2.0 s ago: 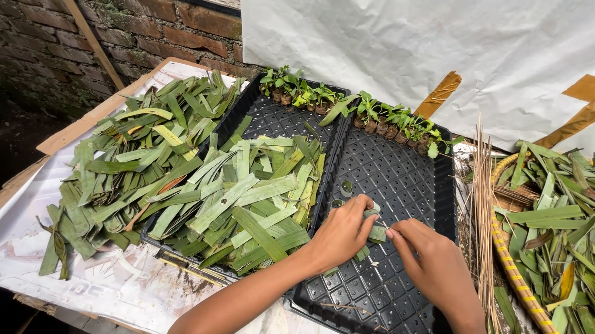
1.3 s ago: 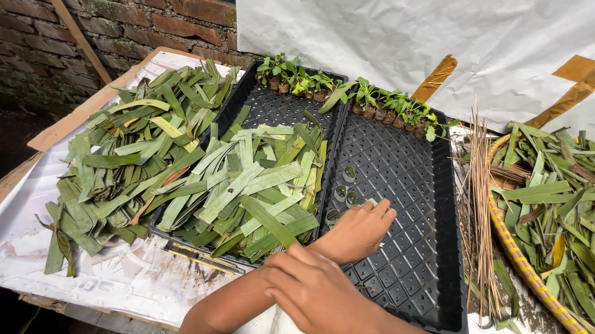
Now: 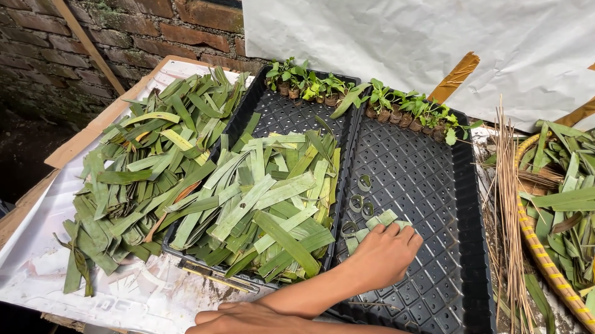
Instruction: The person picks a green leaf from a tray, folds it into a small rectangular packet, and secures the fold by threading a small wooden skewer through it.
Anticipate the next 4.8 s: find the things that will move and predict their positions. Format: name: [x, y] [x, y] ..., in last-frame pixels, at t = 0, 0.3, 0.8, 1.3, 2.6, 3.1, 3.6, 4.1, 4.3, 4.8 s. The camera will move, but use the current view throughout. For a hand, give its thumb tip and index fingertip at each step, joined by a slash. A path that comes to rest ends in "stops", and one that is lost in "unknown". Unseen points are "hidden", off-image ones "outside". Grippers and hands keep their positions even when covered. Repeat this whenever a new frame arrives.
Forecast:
split dark green leaf strip: [310, 244] [310, 244] [310, 244] [310, 244] [310, 244] [310, 244] [351, 216] [419, 202] [425, 199] [412, 203]
left hand: [401, 260]/[409, 244] [401, 260]/[411, 246] [418, 256]/[413, 250] [417, 253]/[410, 252] [302, 215]/[297, 200] [282, 220]/[290, 207] [323, 222]/[334, 213] [411, 207]/[422, 199] [418, 204]/[421, 191] [401, 206]/[412, 196]
right hand: outside outside outside outside [357, 244]/[357, 239] [322, 230]/[323, 227] [377, 208]/[376, 203] [426, 209]/[424, 202] [433, 210]/[432, 203] [420, 209]/[422, 189]

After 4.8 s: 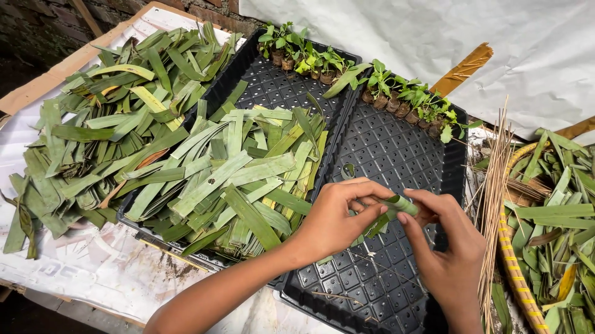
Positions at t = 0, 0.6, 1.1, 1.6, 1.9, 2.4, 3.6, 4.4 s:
split dark green leaf strip: [395, 206] [365, 207] [297, 208] [296, 218] stops
pale green leaf strip: [262, 170] [262, 170] [262, 170] [256, 170] [260, 166] [256, 165] [373, 233] [369, 237]
left hand: [383, 208]/[396, 199] [340, 207]/[356, 209] [232, 188]/[235, 178] [230, 189]/[232, 178] [231, 178]/[231, 178] [224, 171]/[219, 170] [369, 251]/[371, 243] [370, 240]/[364, 251]
right hand: [402, 215]/[407, 193] [380, 207]/[379, 192] [296, 192]/[292, 177] [279, 173]/[275, 161] [287, 181]/[280, 168] [305, 178]/[294, 175] [395, 232]/[401, 228] [391, 246]/[378, 236]

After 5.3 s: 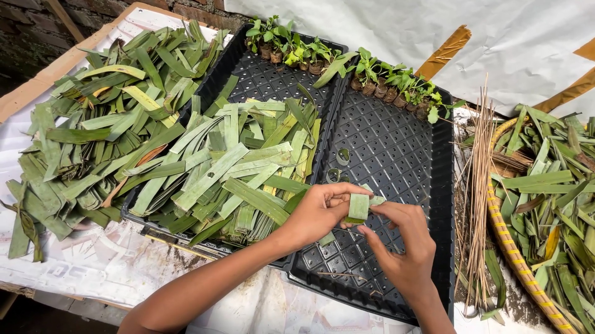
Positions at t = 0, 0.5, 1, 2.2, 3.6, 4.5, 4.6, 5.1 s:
pale green leaf strip: [358, 208] [368, 203] [349, 197] [358, 201] [355, 202] [352, 197] stops
small wooden skewer: hidden hidden [370, 230] [364, 220] [359, 211] [361, 201] [362, 203] [357, 207]
left hand: [362, 205]/[373, 198] [363, 205]/[369, 202] [353, 195]/[354, 191] [357, 202]/[356, 201] [353, 203]/[354, 201] [348, 189]/[349, 195] [349, 191]/[352, 199] [349, 193]/[351, 203]
right hand: [362, 226]/[374, 211] [390, 215]/[388, 217] [373, 218]/[373, 227] [369, 228]/[368, 237] [361, 214]/[357, 222] [365, 202]/[362, 213] [364, 205]/[361, 214] [362, 206]/[361, 217]

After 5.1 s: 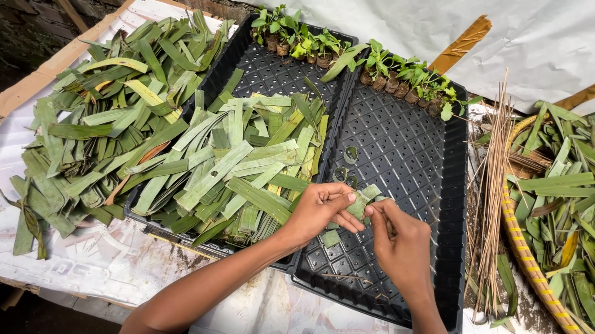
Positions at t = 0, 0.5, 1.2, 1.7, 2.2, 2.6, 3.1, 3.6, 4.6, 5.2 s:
pale green leaf strip: [358, 205] [362, 202] [365, 203] [361, 204] [335, 216] [348, 229] [346, 224] [356, 255] hidden hidden
broad green leaf strip: [259, 200] [259, 200] [259, 200] [259, 200] [259, 200] [259, 200] [259, 200] [259, 200] [280, 194] [305, 200]
small wooden skewer: [365, 212] [370, 208] [372, 215] [365, 223] [358, 231] [353, 238] [377, 236] hidden hidden hidden
left hand: [357, 196]/[359, 207] [361, 200]/[364, 205] [365, 208]/[363, 214] [363, 206]/[357, 207] [339, 214]/[337, 221] [353, 229]/[350, 236] [350, 230]/[345, 213] [348, 218]/[358, 217] [254, 217]/[264, 205] [261, 202]/[260, 187]
right hand: [371, 211]/[370, 223] [374, 210]/[369, 215] [374, 213]/[370, 223] [384, 207]/[384, 217] [353, 229]/[346, 233] [350, 244]/[342, 265] [385, 241]/[384, 256] [388, 245]/[386, 231] [301, 218]/[301, 220] [321, 225]/[312, 226]

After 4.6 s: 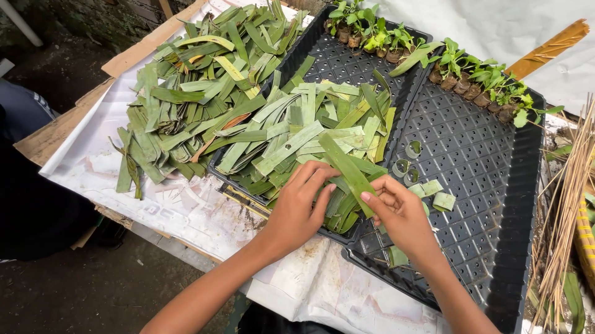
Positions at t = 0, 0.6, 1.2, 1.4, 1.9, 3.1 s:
broad green leaf strip: [349, 172] [373, 179] [411, 223] [413, 231] [419, 223] [444, 219]
narrow green leaf strip: hidden [347, 139] [335, 161] stops
left hand: [328, 186]/[339, 177] [336, 174]/[337, 160] [399, 230]/[408, 228] [404, 231]/[410, 227] [418, 224]/[418, 220] [441, 213]/[444, 206]
right hand: [366, 197]/[365, 200] [387, 205]/[376, 206] [444, 207]/[448, 197] [453, 213]/[451, 207] [440, 224]/[434, 220] [462, 225]/[461, 215]

